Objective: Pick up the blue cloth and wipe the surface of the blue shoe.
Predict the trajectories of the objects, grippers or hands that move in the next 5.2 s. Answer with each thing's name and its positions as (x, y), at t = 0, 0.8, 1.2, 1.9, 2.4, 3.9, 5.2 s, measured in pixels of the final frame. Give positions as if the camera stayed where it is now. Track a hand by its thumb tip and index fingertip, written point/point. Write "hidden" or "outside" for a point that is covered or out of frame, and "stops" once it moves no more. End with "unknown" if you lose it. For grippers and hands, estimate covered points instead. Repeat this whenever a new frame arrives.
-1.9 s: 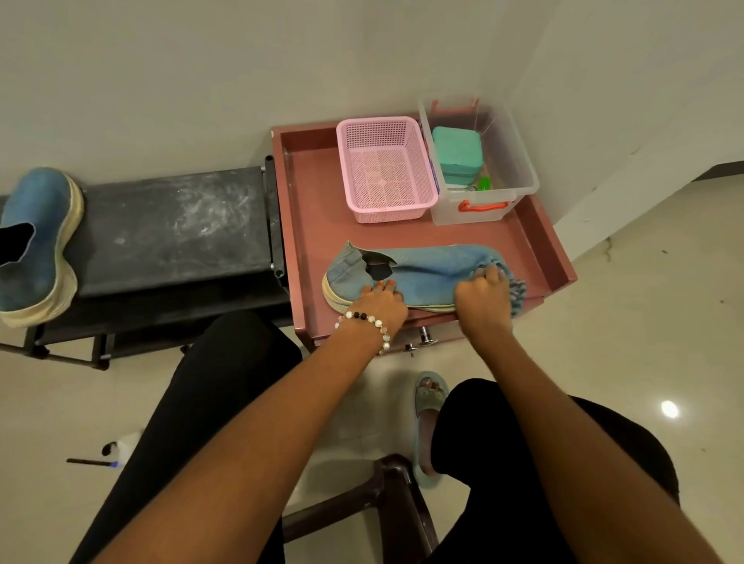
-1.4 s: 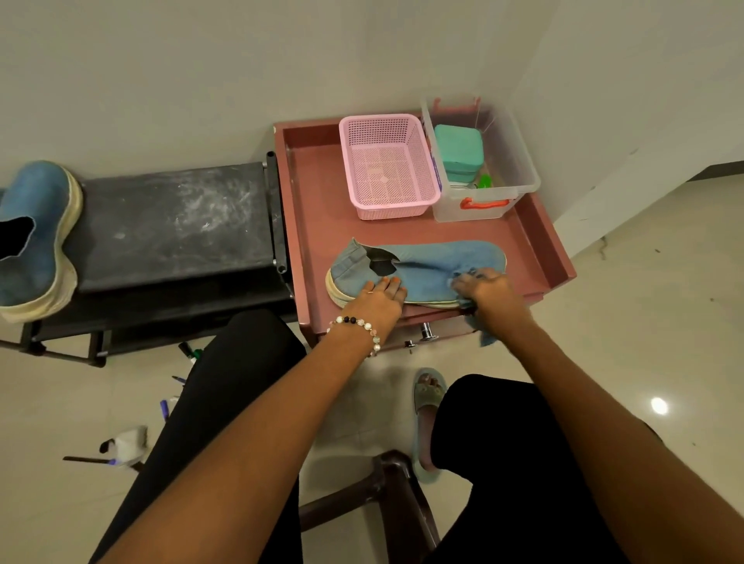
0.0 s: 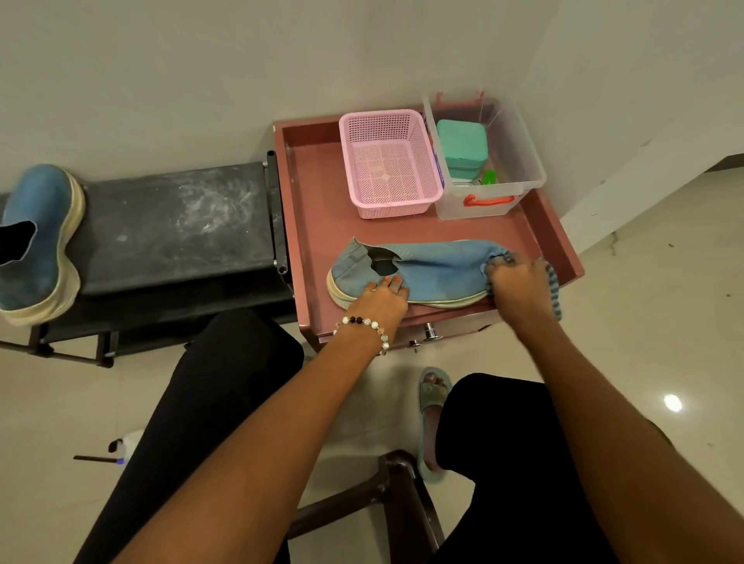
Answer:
blue striped cloth: (523, 270) (479, 281) (462, 327) (445, 309) (415, 312) (403, 311) (391, 302)
left hand: (384, 310)/(405, 275) (384, 313)/(405, 275) (368, 321)/(398, 277) (351, 317)/(372, 272) (349, 321)/(371, 272) (359, 310)/(371, 272) (359, 319)/(375, 271)
right hand: (511, 293)/(504, 283) (478, 302)/(474, 281) (477, 306)/(460, 281) (437, 315)/(435, 286) (417, 300)/(400, 277) (405, 317)/(391, 288) (397, 302)/(392, 285)

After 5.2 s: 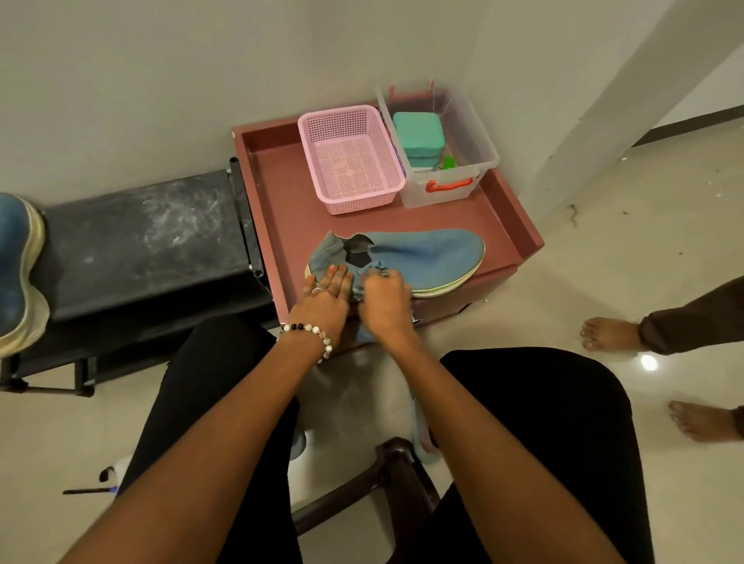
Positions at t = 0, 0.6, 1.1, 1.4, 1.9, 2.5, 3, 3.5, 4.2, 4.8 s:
blue slip-on shoe: (399, 259) (397, 259) (397, 258) (395, 257) (388, 257) (377, 243) (366, 240) (383, 235) (362, 240) (374, 229)
blue striped cloth: (367, 291) (389, 292) (486, 276) (500, 272) (426, 253) (408, 230) (397, 241) (344, 259) (378, 240) (346, 256)
left hand: (338, 311)/(348, 263) (340, 296)/(344, 268) (350, 284)/(352, 278) (373, 289)/(371, 274) (365, 309)/(354, 244) (328, 298)/(329, 246) (319, 296)/(322, 241) (319, 302)/(323, 256) (317, 301)/(316, 238) (319, 290)/(297, 219)
right hand: (373, 290)/(366, 275) (399, 306)/(389, 287) (507, 259)/(504, 251) (524, 247)/(523, 238) (439, 267)/(427, 247) (411, 255)/(419, 218) (414, 273)/(389, 237) (370, 289)/(341, 262) (390, 281)/(372, 242) (347, 295)/(332, 261)

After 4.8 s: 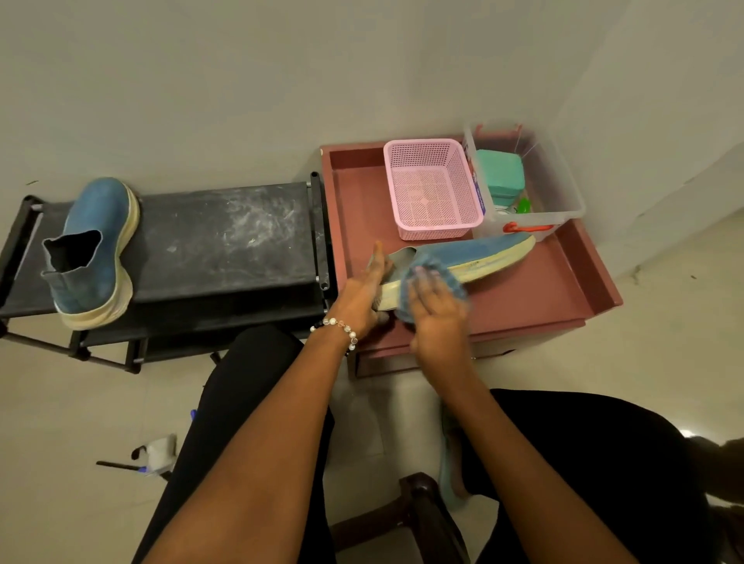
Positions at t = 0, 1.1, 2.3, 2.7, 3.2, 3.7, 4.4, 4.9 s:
blue slip-on shoe: (453, 263) (455, 276) (444, 258) (468, 252) (455, 265) (452, 266) (450, 294) (455, 289)
blue striped cloth: (423, 286) (520, 279) (472, 258) (452, 258) (521, 252) (512, 264) (487, 328) (446, 326)
left hand: (387, 314)/(379, 242) (388, 325)/(409, 265) (416, 292)/(421, 234) (413, 291)/(420, 235) (415, 301)/(427, 246) (405, 306)/(428, 257) (405, 340)/(409, 285) (420, 329)/(424, 274)
right hand: (419, 326)/(406, 289) (527, 288)/(535, 253) (478, 286)/(457, 261) (448, 298)/(435, 268) (522, 279)/(521, 245) (511, 288)/(506, 255) (481, 350)/(466, 317) (448, 345)/(430, 312)

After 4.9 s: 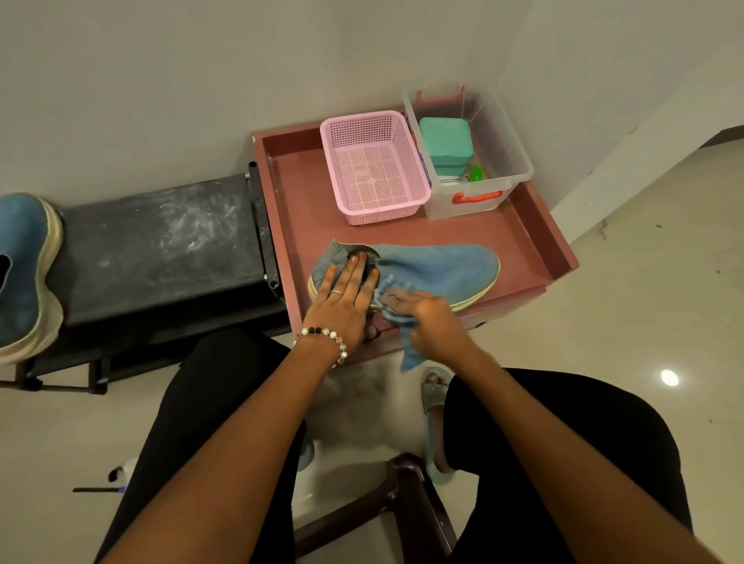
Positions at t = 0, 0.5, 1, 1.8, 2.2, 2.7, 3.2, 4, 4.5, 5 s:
blue striped cloth: (401, 312) (400, 308) (454, 320) (391, 305) (483, 326) (497, 286) (454, 334) (466, 327) (410, 330) (471, 291)
left hand: (376, 318)/(373, 261) (371, 313)/(374, 261) (372, 320)/(374, 261) (373, 337)/(373, 263) (374, 338)/(374, 262) (374, 345)/(374, 263) (373, 346)/(374, 263) (372, 346)/(375, 262) (362, 335)/(374, 263) (370, 320)/(385, 289)
right hand: (404, 331)/(383, 300) (407, 319)/(398, 302) (419, 311)/(420, 303) (403, 323)/(382, 296) (435, 309)/(433, 304) (495, 297)/(476, 282) (451, 323)/(427, 307) (466, 327)/(441, 305) (417, 325)/(388, 303) (431, 302)/(446, 276)

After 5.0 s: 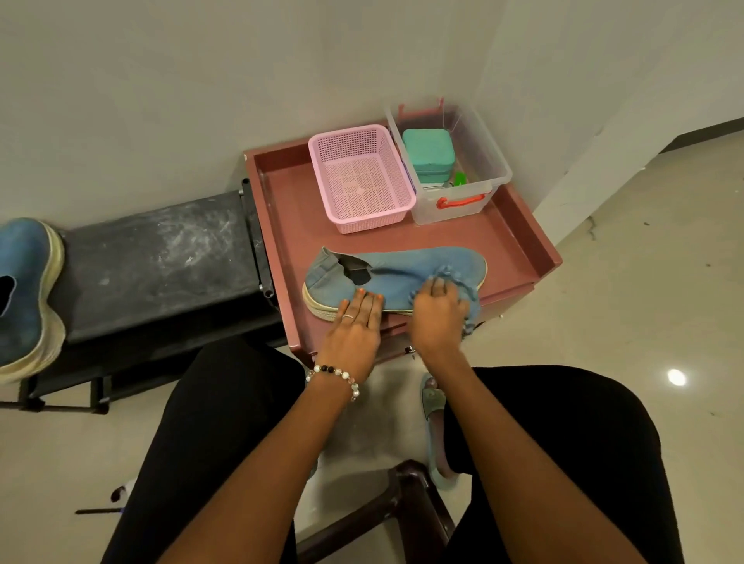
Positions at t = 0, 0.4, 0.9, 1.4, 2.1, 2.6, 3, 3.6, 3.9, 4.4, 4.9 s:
blue slip-on shoe: (395, 280) (394, 282) (395, 285) (393, 297) (391, 302) (387, 311) (391, 296) (390, 282) (387, 289) (386, 281) (379, 302)
blue striped cloth: (458, 291) (458, 285) (470, 325) (469, 319) (470, 329) (429, 406) (391, 386) (359, 316) (381, 333) (360, 303) (372, 267)
left hand: (362, 323)/(375, 293) (362, 326)/(378, 286) (364, 327)/(371, 327) (368, 323)/(365, 318) (364, 316)/(371, 306) (371, 324)/(378, 303) (365, 323)/(356, 283) (363, 335)/(369, 292) (366, 343)/(368, 289) (368, 357)/(368, 291) (374, 360)/(364, 281)
right hand: (421, 304)/(434, 278) (472, 296)/(451, 280) (481, 301)/(447, 284) (448, 309)/(452, 275) (450, 311)/(450, 285) (420, 369)/(448, 354) (393, 344)/(413, 348) (375, 336)/(367, 287) (393, 338)/(389, 315) (373, 338)/(377, 305) (396, 283)/(393, 275)

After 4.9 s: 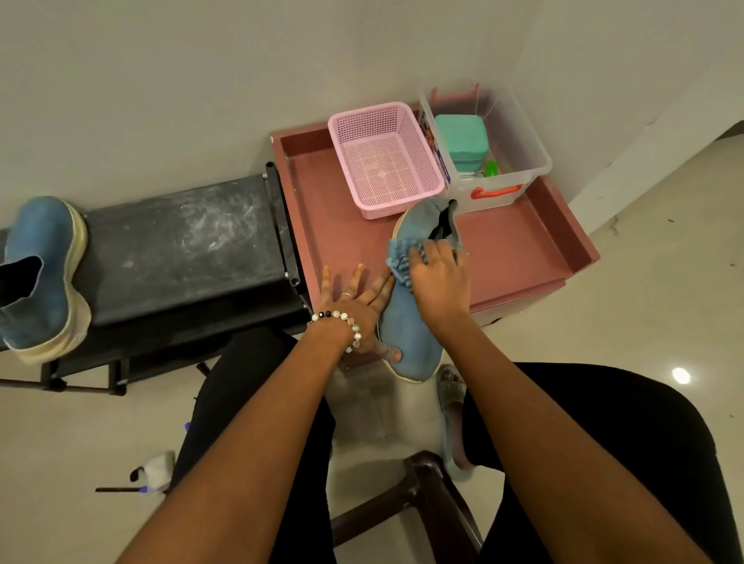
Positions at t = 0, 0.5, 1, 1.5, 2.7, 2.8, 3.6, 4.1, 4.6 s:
blue slip-on shoe: (410, 293) (418, 275) (422, 280) (410, 299) (423, 285) (423, 279) (424, 279) (427, 286) (422, 279)
blue striped cloth: (403, 257) (394, 307) (394, 310) (403, 263) (393, 320) (400, 293) (399, 318) (397, 339) (400, 284)
left hand: (405, 352)/(395, 271) (402, 357)/(399, 283) (396, 359)/(400, 278) (394, 359)/(396, 273) (389, 365)/(400, 270) (388, 367)/(400, 275) (389, 369)/(401, 271) (377, 356)/(399, 269) (389, 369)/(400, 279)
right hand: (428, 274)/(424, 265) (407, 337)/(409, 310) (413, 343)/(409, 312) (427, 289)/(425, 274) (413, 337)/(403, 316) (425, 294)/(418, 281) (417, 312)/(402, 301) (418, 355)/(396, 343) (423, 309)/(420, 291)

